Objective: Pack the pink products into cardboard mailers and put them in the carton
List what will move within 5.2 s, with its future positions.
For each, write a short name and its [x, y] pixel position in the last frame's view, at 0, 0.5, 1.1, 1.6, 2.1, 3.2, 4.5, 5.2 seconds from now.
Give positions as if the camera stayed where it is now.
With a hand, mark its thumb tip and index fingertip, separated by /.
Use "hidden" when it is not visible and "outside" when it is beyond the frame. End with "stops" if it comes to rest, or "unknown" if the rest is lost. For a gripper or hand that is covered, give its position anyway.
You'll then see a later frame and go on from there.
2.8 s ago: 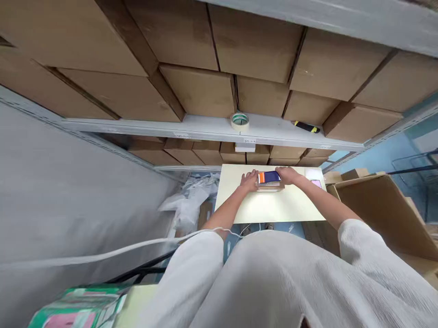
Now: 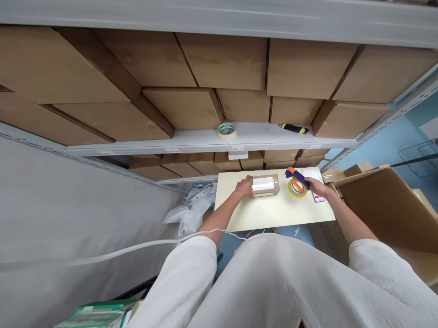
left hand: [253, 195]/[255, 177] [254, 196]/[255, 177] [254, 196]/[255, 177] [257, 198]/[259, 181] [250, 198]/[253, 183] [290, 194]/[295, 186] [299, 184]/[299, 181] [307, 172]/[308, 174]

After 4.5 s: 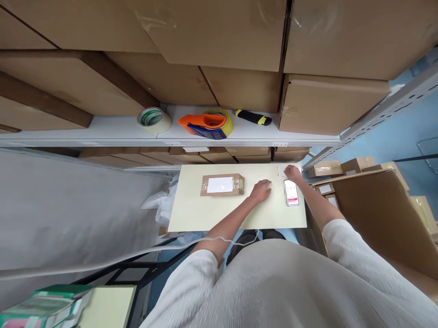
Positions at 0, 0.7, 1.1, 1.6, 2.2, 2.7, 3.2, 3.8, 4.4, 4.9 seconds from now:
white shipping label: [284, 171] [286, 171] [288, 170] [278, 170] [261, 179] [224, 186] [217, 186] [221, 185] stops
white label backing sheet: [284, 171] [287, 171] [295, 170] [297, 172] [290, 174] stops
left hand: [269, 188]/[272, 183] [281, 174]/[282, 177] [272, 174]/[274, 176] [267, 172]/[267, 174] [251, 180]/[250, 180] [210, 186]/[210, 178] [203, 188]/[199, 176] [207, 186]/[201, 176] [207, 187]/[204, 178] [205, 187]/[207, 179]
right hand: [286, 172]/[285, 172] [290, 171]/[290, 171] [306, 172]/[300, 171] [308, 177]/[307, 172] [267, 185]/[267, 177] [236, 188]/[238, 187] [225, 188]/[227, 183] [232, 187]/[235, 181] stops

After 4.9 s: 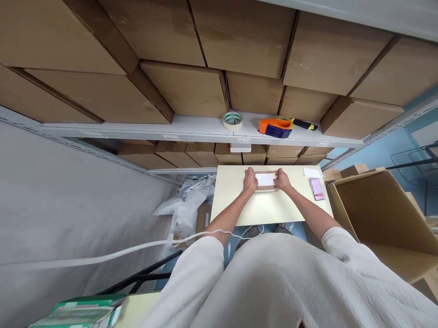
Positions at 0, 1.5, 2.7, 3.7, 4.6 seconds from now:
small cardboard mailer: [266, 180] [274, 189] [394, 224] [360, 215] [318, 222]
white shipping label: [266, 179] [275, 188] [398, 225] [362, 216] [318, 223]
left hand: [252, 179]/[254, 172] [265, 196]/[276, 179] [377, 221]/[405, 218] [346, 202]/[351, 203] [314, 215]/[316, 218]
right hand: [277, 180]/[276, 175] [279, 201]/[282, 180] [389, 237]/[414, 226] [359, 226]/[371, 222] [316, 232]/[319, 227]

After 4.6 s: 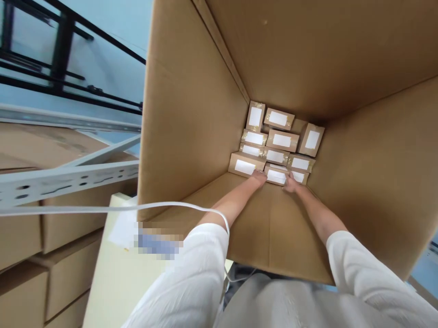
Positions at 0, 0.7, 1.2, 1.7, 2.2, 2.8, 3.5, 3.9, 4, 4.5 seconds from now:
small cardboard mailer: [276, 176] [281, 189] [281, 189] [281, 189] hidden hidden hidden hidden hidden hidden
white shipping label: [276, 177] [281, 189] [281, 189] [281, 189] hidden hidden hidden hidden hidden hidden
left hand: [262, 185]/[268, 179] [272, 186]/[277, 178] [265, 228]/[274, 208] outside/[225, 291] outside outside outside outside outside outside
right hand: [282, 190]/[282, 174] [318, 187]/[315, 174] [320, 212]/[314, 199] [281, 289]/[264, 272] outside outside outside outside outside outside

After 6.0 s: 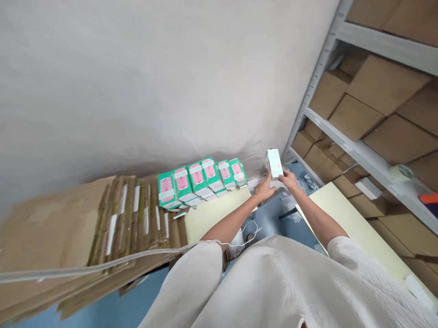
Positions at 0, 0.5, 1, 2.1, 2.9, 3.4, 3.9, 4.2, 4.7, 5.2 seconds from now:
green and white product box: [274, 165] [328, 192] [339, 206] [337, 204] [345, 200] stops
left hand: [275, 187]/[275, 170] [324, 212]/[328, 197] [332, 221]/[339, 209] [329, 210]/[334, 199] unknown
right hand: [279, 176]/[277, 171] [328, 203]/[328, 199] [337, 215]/[337, 213] [344, 209]/[340, 211] [350, 205]/[357, 198] [352, 204]/[352, 199] [345, 206]/[350, 199] [345, 206]/[347, 198] [359, 202]/[359, 201] [347, 202]/[349, 199]

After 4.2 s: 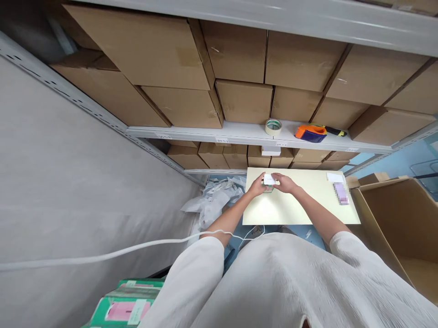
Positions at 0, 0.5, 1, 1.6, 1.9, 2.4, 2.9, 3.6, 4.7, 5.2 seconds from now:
mint green bottle: hidden hidden hidden hidden hidden hidden [268, 181] [272, 173] [278, 165] [281, 167]
left hand: [268, 188]/[267, 172] [270, 191]/[266, 171] [270, 189]/[272, 175] [267, 188]/[272, 178] [269, 189]/[269, 180] [265, 188]/[265, 185] unknown
right hand: [273, 186]/[269, 177] [277, 171]/[277, 169] [271, 181]/[271, 175] [277, 177]/[274, 172] [276, 179]/[271, 179] [268, 184]/[270, 181] [268, 185]/[269, 177] [276, 168]/[281, 161] [285, 158]/[286, 149] [286, 155]/[291, 149]

